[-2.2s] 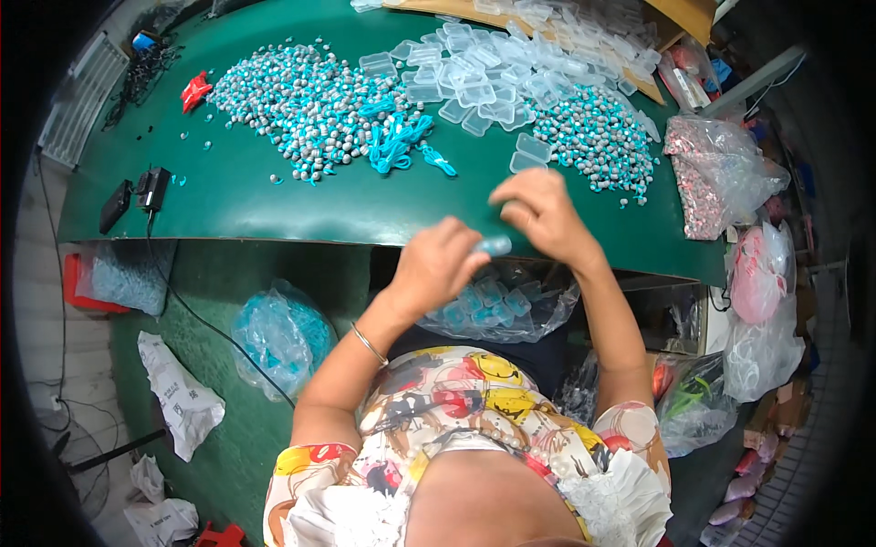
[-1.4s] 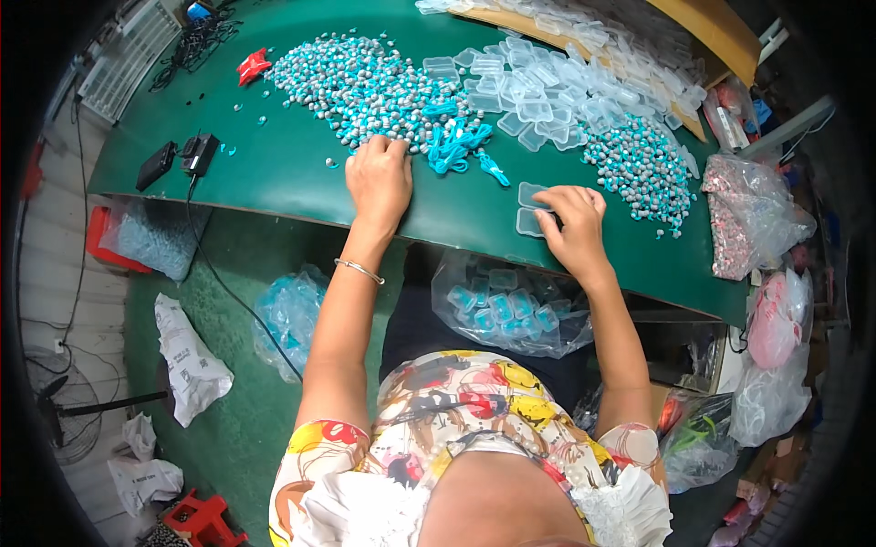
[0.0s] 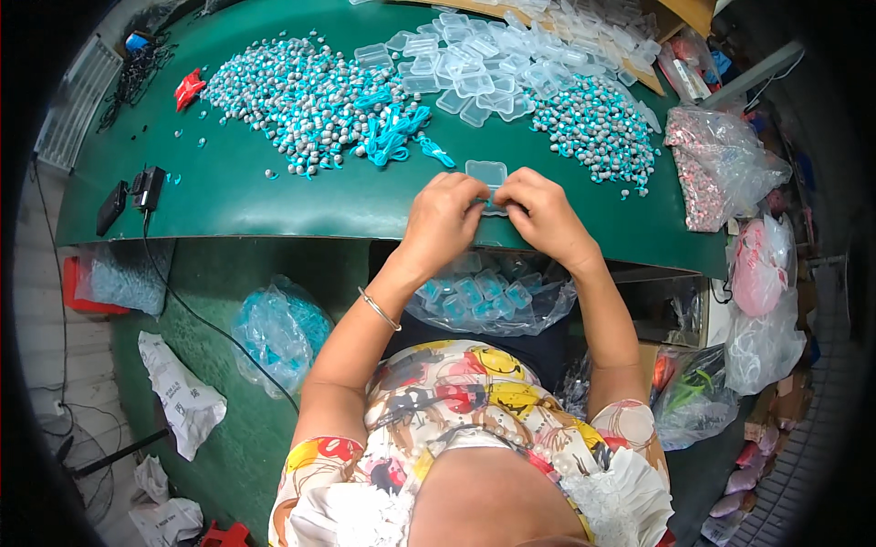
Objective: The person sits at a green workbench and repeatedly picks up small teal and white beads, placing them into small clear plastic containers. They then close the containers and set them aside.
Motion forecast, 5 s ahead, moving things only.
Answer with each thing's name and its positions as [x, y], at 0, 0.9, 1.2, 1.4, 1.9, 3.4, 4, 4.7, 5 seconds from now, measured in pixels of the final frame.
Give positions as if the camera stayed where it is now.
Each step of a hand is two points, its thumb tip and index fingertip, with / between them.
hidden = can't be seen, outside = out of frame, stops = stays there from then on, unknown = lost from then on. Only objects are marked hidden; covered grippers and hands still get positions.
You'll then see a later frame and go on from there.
clear plastic container: [486, 187] [487, 199] [486, 190] [486, 188] [486, 187] [508, 206] [500, 270] hidden hidden
coiled teal cord: [437, 152] [438, 149] [488, 174] [484, 191] [488, 195] hidden hidden hidden hidden
left hand: [478, 205]/[483, 194] [481, 219]/[476, 190] [481, 220]/[474, 189] [482, 219]/[474, 187] [479, 218]/[471, 187] [494, 223]/[483, 205] [500, 282]/[487, 270] [427, 196]/[419, 192] [350, 177]/[341, 160]
right hand: [511, 205]/[502, 197] [441, 157]/[446, 144] [498, 184]/[500, 173] [501, 195]/[501, 188] [502, 173]/[501, 157] [509, 216]/[508, 199] [483, 149]/[482, 135] [479, 131]/[471, 106] [481, 129]/[475, 106]

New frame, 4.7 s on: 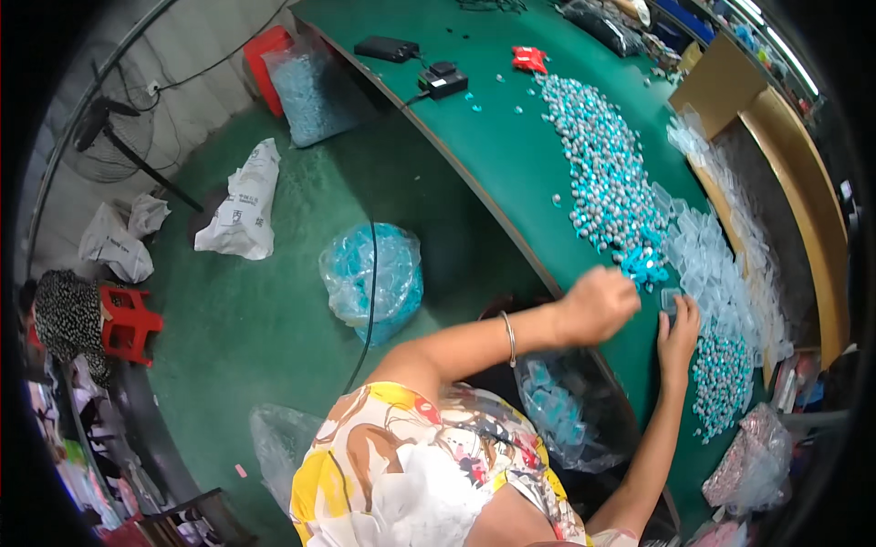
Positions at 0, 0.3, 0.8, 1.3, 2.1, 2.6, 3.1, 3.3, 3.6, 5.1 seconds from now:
clear plastic container: [671, 301] [683, 298] [656, 344] [657, 343] [657, 343] [657, 343] [653, 345] [645, 354] [644, 350] [651, 352]
coiled teal cord: hidden hidden hidden hidden hidden hidden hidden hidden [632, 264] [642, 351]
teal and white bead: hidden hidden hidden hidden [666, 367] [642, 352] [641, 356] hidden hidden hidden
left hand: [625, 326]/[625, 318] [594, 261]/[603, 246] [612, 257]/[617, 248] [616, 292]/[625, 287] [619, 340]/[622, 335] [637, 343]/[640, 335] [628, 358]/[646, 333] [629, 358]/[641, 335] [628, 359]/[637, 335] [631, 360]/[652, 332]
right hand: [665, 313]/[677, 294] [672, 315]/[682, 299] [657, 353]/[667, 341] [690, 356]/[697, 352] [664, 368]/[670, 365] [641, 354]/[646, 351] [660, 338]/[661, 331] [642, 300]/[645, 286] [630, 282]/[633, 273] [653, 356]/[665, 345]

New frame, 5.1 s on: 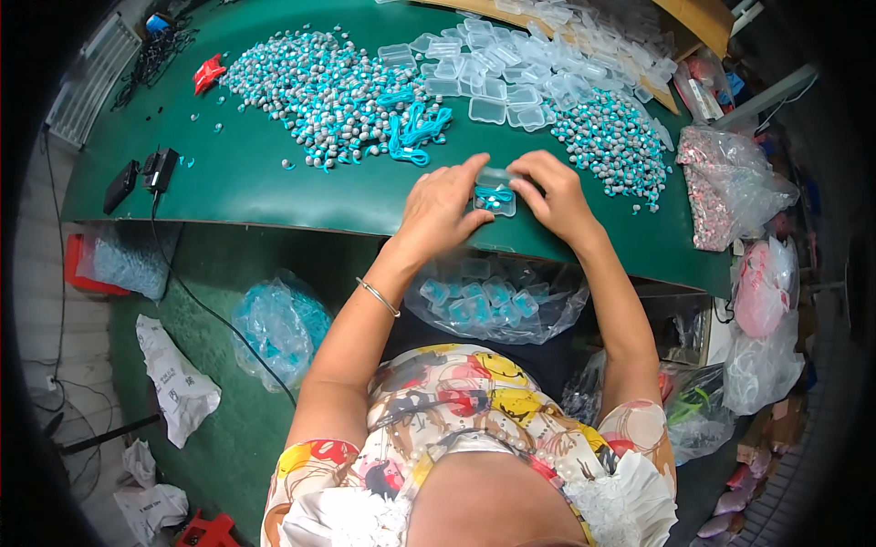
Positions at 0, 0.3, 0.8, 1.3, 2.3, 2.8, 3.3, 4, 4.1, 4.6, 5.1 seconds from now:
clear plastic container: [495, 193] [501, 199] [489, 202] [489, 234] hidden hidden hidden hidden hidden hidden hidden
clear plastic container: hidden hidden hidden hidden [490, 185] [490, 185] [490, 185] [490, 185] [490, 185] [485, 204] [476, 196]
coiled teal cord: hidden hidden hidden hidden [415, 160] [415, 160] [415, 160] [415, 160] [415, 160] [415, 160] [470, 168]
teal and white bead: hidden hidden hidden hidden hidden hidden [414, 181] [487, 202] [488, 202] [482, 208] [476, 215]
left hand: [491, 213]/[485, 173] [492, 207]/[484, 188] [482, 207]/[475, 199] [485, 246]/[475, 232] [381, 161]/[378, 156] [403, 182]/[405, 170] [410, 185]/[411, 172] [484, 207]/[480, 196] [485, 209]/[481, 195] [478, 223]/[472, 193] [475, 227]/[470, 195]
right hand: [511, 189]/[512, 169] [503, 209]/[504, 187] [493, 211]/[490, 193] [490, 157]/[487, 146] [558, 155]/[557, 150] [559, 130]/[558, 128] [550, 144]/[546, 136] [501, 205]/[503, 196] [501, 206]/[503, 197] [452, 172]/[443, 161] [481, 180]/[478, 165]

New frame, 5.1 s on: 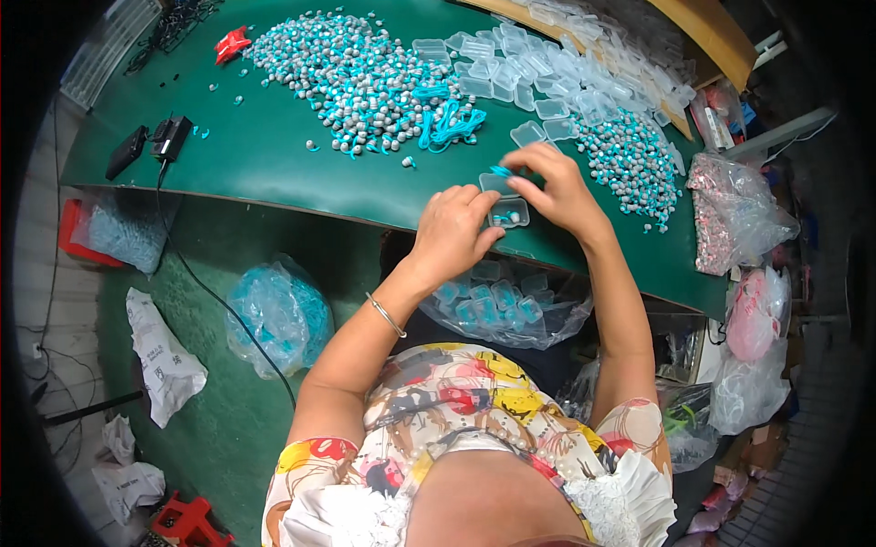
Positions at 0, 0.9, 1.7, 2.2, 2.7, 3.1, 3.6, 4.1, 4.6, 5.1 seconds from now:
clear plastic container: [504, 200] [504, 201] [508, 222] [527, 276] hidden hidden hidden hidden hidden hidden
clear plastic container: [532, 138] [532, 138] [532, 138] [538, 148] [516, 185] [520, 187] [520, 187] [518, 196] [508, 203] [505, 195]
coiled teal cord: [502, 172] [506, 209] hidden hidden hidden hidden hidden hidden hidden hidden
coiled teal cord: hidden hidden hidden hidden hidden hidden hidden hidden [457, 142] [484, 131]
left hand: [496, 230]/[496, 198] [496, 233]/[495, 199] [497, 218]/[492, 211] [518, 290]/[517, 272] [404, 161]/[408, 151] [441, 176]/[443, 166] [509, 202]/[507, 193] [507, 217]/[507, 188] [498, 222]/[498, 193] [497, 222]/[497, 192]
right hand: [509, 185]/[509, 170] [519, 186]/[516, 166] [506, 231]/[509, 216] [550, 175]/[547, 163] [511, 214]/[510, 205] [582, 148]/[583, 142] [525, 205]/[528, 201] [501, 154]/[500, 144] [472, 146]/[467, 132] [513, 146]/[510, 132]

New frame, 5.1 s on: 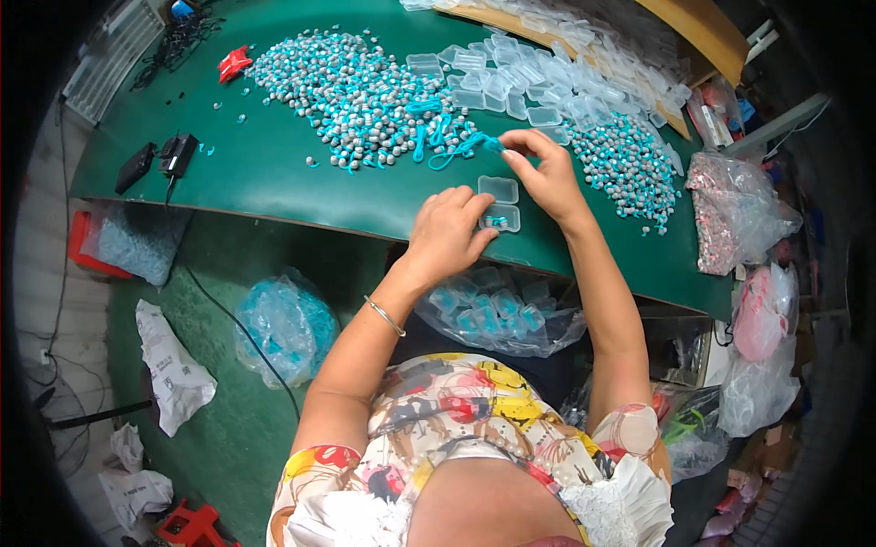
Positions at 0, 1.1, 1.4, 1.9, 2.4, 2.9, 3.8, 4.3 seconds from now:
clear plastic container: [498, 204] [496, 203] [501, 209] [505, 222] hidden hidden hidden hidden
clear plastic container: [549, 126] [549, 126] [549, 126] [549, 126] [552, 130] [509, 200] stops
coiled teal cord: [475, 142] [500, 213] [501, 217] hidden hidden hidden hidden hidden
left hand: [492, 231]/[490, 201] [492, 232]/[486, 200] [494, 235]/[486, 189] [497, 228]/[487, 215] [515, 307]/[510, 291] [466, 151]/[471, 146] [490, 203]/[490, 191] [501, 220]/[495, 206]
right hand: [504, 155]/[500, 141] [512, 192]/[509, 174] [513, 202]/[515, 181] [505, 234]/[505, 214] [554, 152]/[554, 146] [532, 201]/[535, 190] [545, 198]/[538, 192] [519, 211]/[508, 201]

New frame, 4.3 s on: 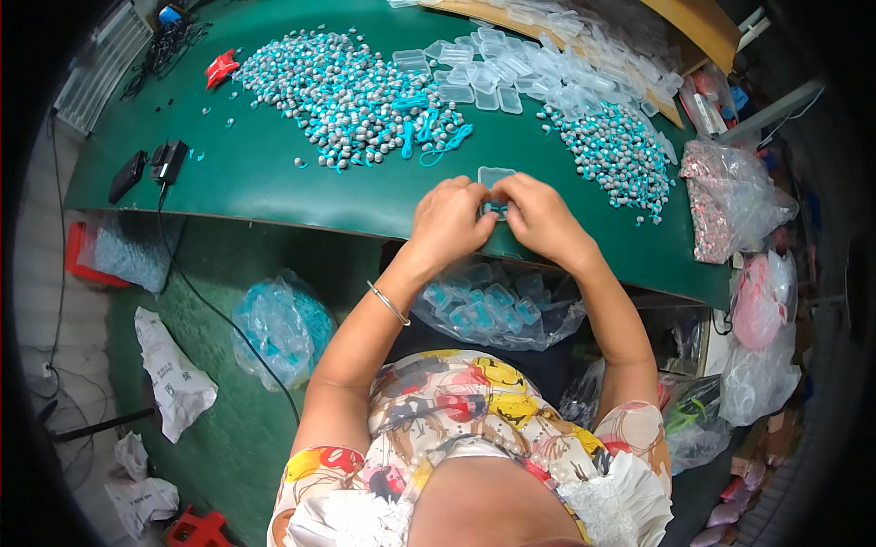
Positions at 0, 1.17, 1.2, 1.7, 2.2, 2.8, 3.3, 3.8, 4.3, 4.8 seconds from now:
clear plastic container: [497, 193] [499, 196] [499, 196] [499, 196] [499, 196] [498, 190] [503, 190] [505, 202] [507, 202] [533, 273]
coiled teal cord: [446, 145] [473, 155] [474, 155] [486, 166] [496, 196] [500, 205] [503, 203] [502, 207] hidden hidden
left hand: [490, 214]/[484, 200] [469, 161]/[474, 155] [471, 162]/[479, 157] [481, 166]/[495, 154] [482, 204]/[493, 177] [496, 216]/[496, 195] [497, 219]/[496, 197] [497, 218]/[494, 186] [495, 212]/[492, 195] [518, 290]/[511, 269]
right hand: [508, 204]/[497, 195] [485, 159]/[483, 150] [485, 161]/[483, 152] [498, 173]/[496, 165] [510, 193]/[509, 180] [508, 200]/[509, 193] [510, 196]/[510, 161] [519, 199]/[524, 190] [511, 211]/[511, 191] [510, 117]/[507, 105]

